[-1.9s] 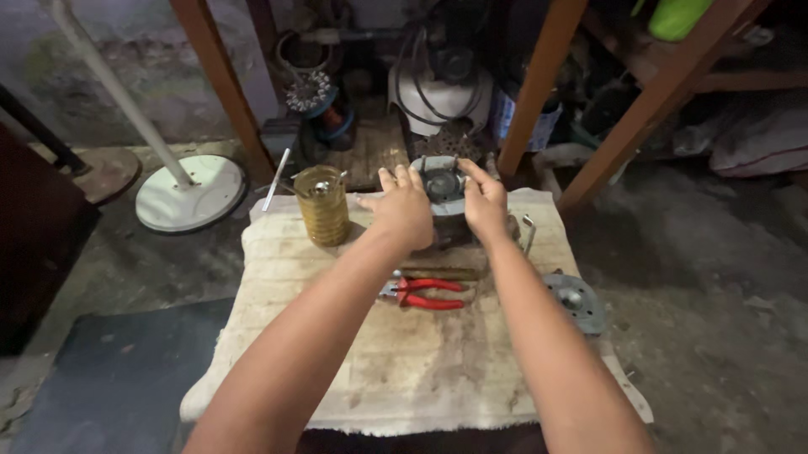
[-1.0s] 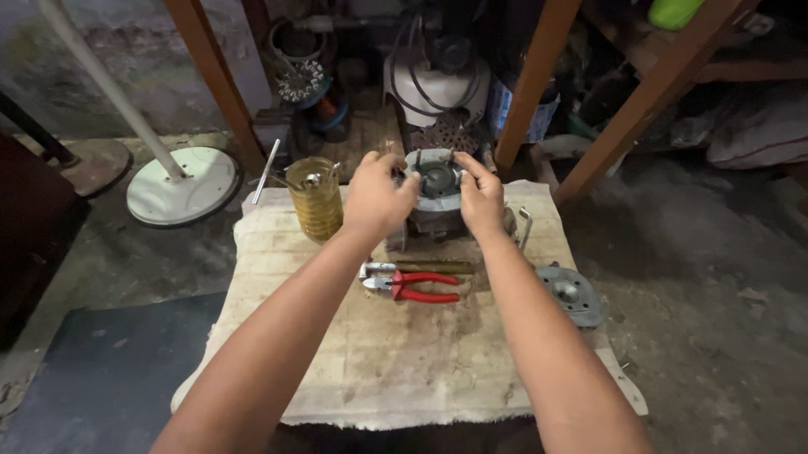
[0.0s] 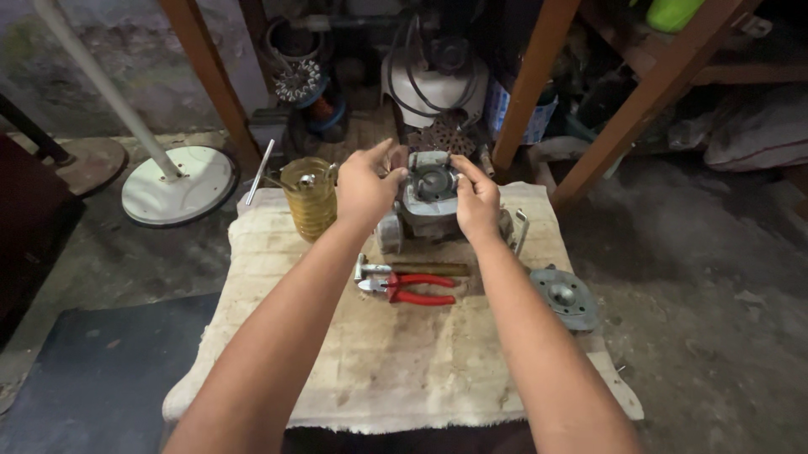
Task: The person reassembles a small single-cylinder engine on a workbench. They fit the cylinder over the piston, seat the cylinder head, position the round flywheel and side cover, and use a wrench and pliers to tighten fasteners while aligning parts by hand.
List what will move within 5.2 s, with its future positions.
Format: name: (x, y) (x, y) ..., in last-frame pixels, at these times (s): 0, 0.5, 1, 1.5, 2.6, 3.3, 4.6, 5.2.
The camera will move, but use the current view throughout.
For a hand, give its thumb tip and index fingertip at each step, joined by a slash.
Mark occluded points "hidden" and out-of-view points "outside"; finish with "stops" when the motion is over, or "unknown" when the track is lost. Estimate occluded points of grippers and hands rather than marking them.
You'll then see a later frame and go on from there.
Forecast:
left hand: (401, 176)/(388, 144) (418, 245)/(401, 162) (417, 269)/(403, 170) (415, 266)/(404, 169) (406, 261)/(405, 165) (394, 267)/(403, 173) (404, 234)/(401, 142) (402, 236)/(399, 143)

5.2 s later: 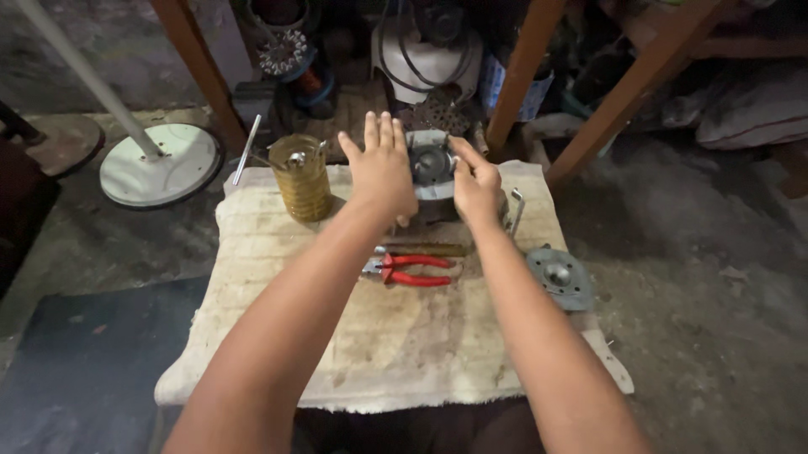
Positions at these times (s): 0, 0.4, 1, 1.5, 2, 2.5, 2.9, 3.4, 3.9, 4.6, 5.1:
small single-cylinder engine: (432, 180) (430, 176) (426, 179) (429, 189) (429, 196) (433, 193) (438, 196) (440, 198) (438, 200) stops
reddish-brown sandpaper piece: hidden hidden hidden (440, 122) (413, 135) (421, 144) (428, 149) (434, 153) (433, 154) (430, 154) (430, 163)
left hand: (395, 216)/(391, 120) (407, 224)/(396, 145) (387, 176)/(383, 164) (429, 120)/(431, 117) (399, 133)/(410, 136) (397, 131)/(432, 143) (429, 137)/(427, 136) (414, 137)/(438, 137) (413, 149)/(422, 147) (406, 137)/(430, 143) (389, 132)/(429, 144)
right hand: (458, 160)/(452, 142) (456, 151)/(448, 134) (459, 158)/(453, 138) (460, 174)/(455, 152) (462, 183)/(459, 163) (442, 126)/(439, 115) (433, 145)/(425, 133) (447, 151)/(446, 137) (443, 154)/(439, 143) (442, 154)/(438, 142) (443, 166)/(442, 150)

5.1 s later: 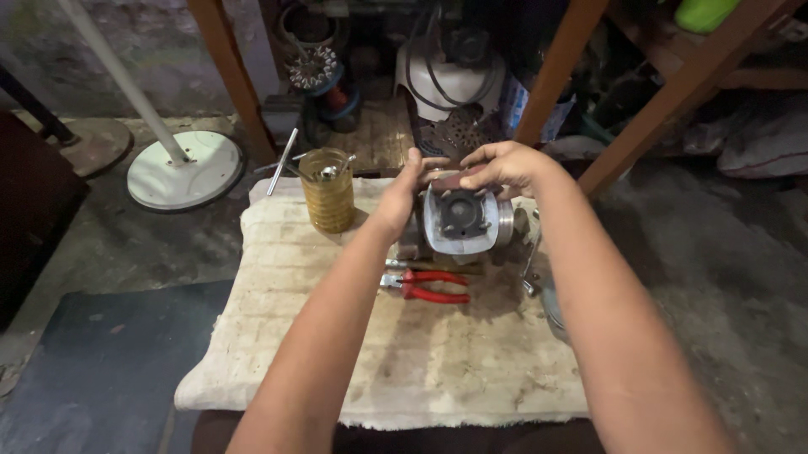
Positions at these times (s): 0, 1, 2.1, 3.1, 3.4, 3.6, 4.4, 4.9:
reddish-brown sandpaper piece: (449, 180) (449, 176) (494, 167) (518, 222) (519, 222) (518, 223) (515, 234) (513, 235)
left hand: (412, 148)/(450, 161) (415, 152)/(448, 160) (451, 196)/(447, 155) (457, 193)/(454, 163) (456, 188)/(455, 162) (454, 192)/(451, 162) (442, 189)/(444, 167) (422, 163)/(446, 163)
right hand: (463, 183)/(462, 167) (464, 181)/(460, 164) (498, 174)/(507, 176) (508, 242)/(517, 228) (509, 241)/(517, 229) (510, 241)/(516, 235) (509, 236)/(513, 239) (508, 235)/(515, 233)

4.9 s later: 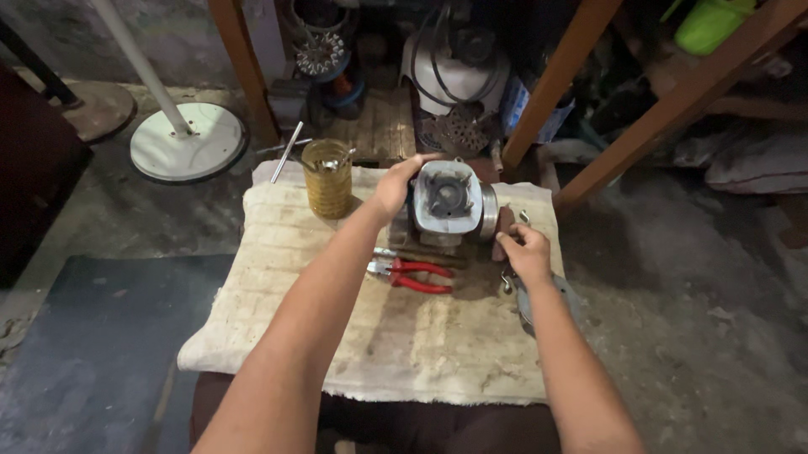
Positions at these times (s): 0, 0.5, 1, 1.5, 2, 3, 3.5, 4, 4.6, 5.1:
small single-cylinder engine: (446, 208) (445, 201) (444, 191) (446, 203) (452, 206) (445, 201) (445, 201) (440, 201) (433, 199) (433, 197)
left hand: (420, 157)/(444, 157) (439, 222)/(441, 142) (440, 195)/(431, 142) (443, 210)/(434, 163) (449, 249)/(442, 152) (446, 229)/(439, 143) (442, 232)/(437, 148) (403, 187)/(381, 182) (405, 245)/(385, 169) (405, 234)/(391, 175)
right hand: (497, 231)/(504, 229) (494, 237)/(506, 229) (483, 237)/(490, 231) (486, 175)/(477, 178) (463, 170)/(466, 178) (474, 178)/(484, 171) (468, 174)/(476, 170) (474, 174)/(479, 170) (427, 202)/(453, 153) (429, 197)/(452, 163)

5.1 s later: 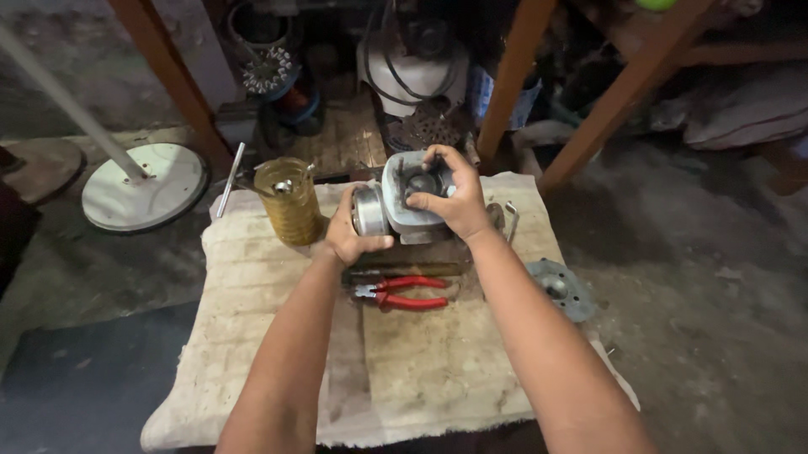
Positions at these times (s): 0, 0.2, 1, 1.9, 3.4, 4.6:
reddish-brown sandpaper piece: hidden hidden hidden hidden (497, 196) (466, 168)
left hand: (389, 246)/(365, 187) (391, 242)/(369, 184) (357, 177)/(368, 176) (397, 254)/(368, 180) (383, 218)/(380, 173) (375, 223)/(349, 191)
right hand: (406, 203)/(424, 163) (416, 178)/(425, 155) (426, 178)/(429, 144) (423, 177)/(424, 144) (499, 198)/(500, 203) (473, 191)/(474, 179)

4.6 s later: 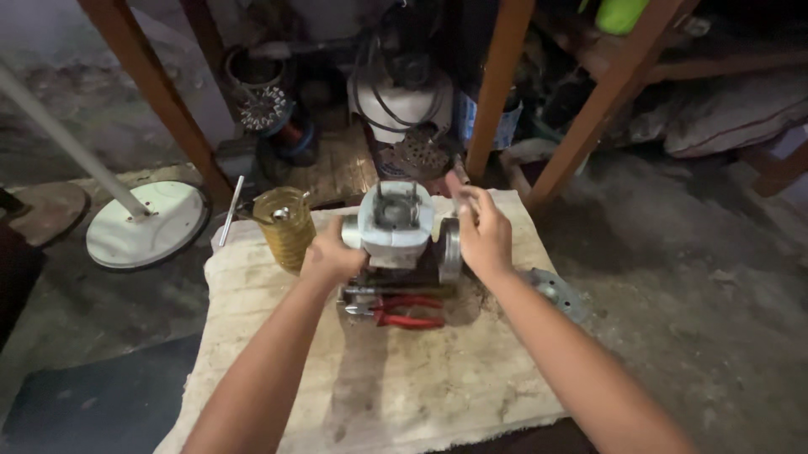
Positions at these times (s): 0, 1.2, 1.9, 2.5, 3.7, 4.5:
small single-cylinder engine: (400, 237) (400, 237) (405, 232) (403, 234) (415, 234) (419, 218)
reddish-brown sandpaper piece: (456, 188) (451, 228) (447, 227) (447, 230) hidden hidden
left hand: (372, 246)/(345, 216) (382, 251)/(373, 212) (383, 268)/(373, 217) (384, 267)/(374, 217) (434, 237)/(397, 202) (397, 234)/(407, 174)
right hand: (464, 209)/(465, 198) (452, 241)/(455, 230) (454, 247)/(451, 221) (447, 248)/(445, 221) (447, 224)/(439, 202) (458, 228)/(469, 220)

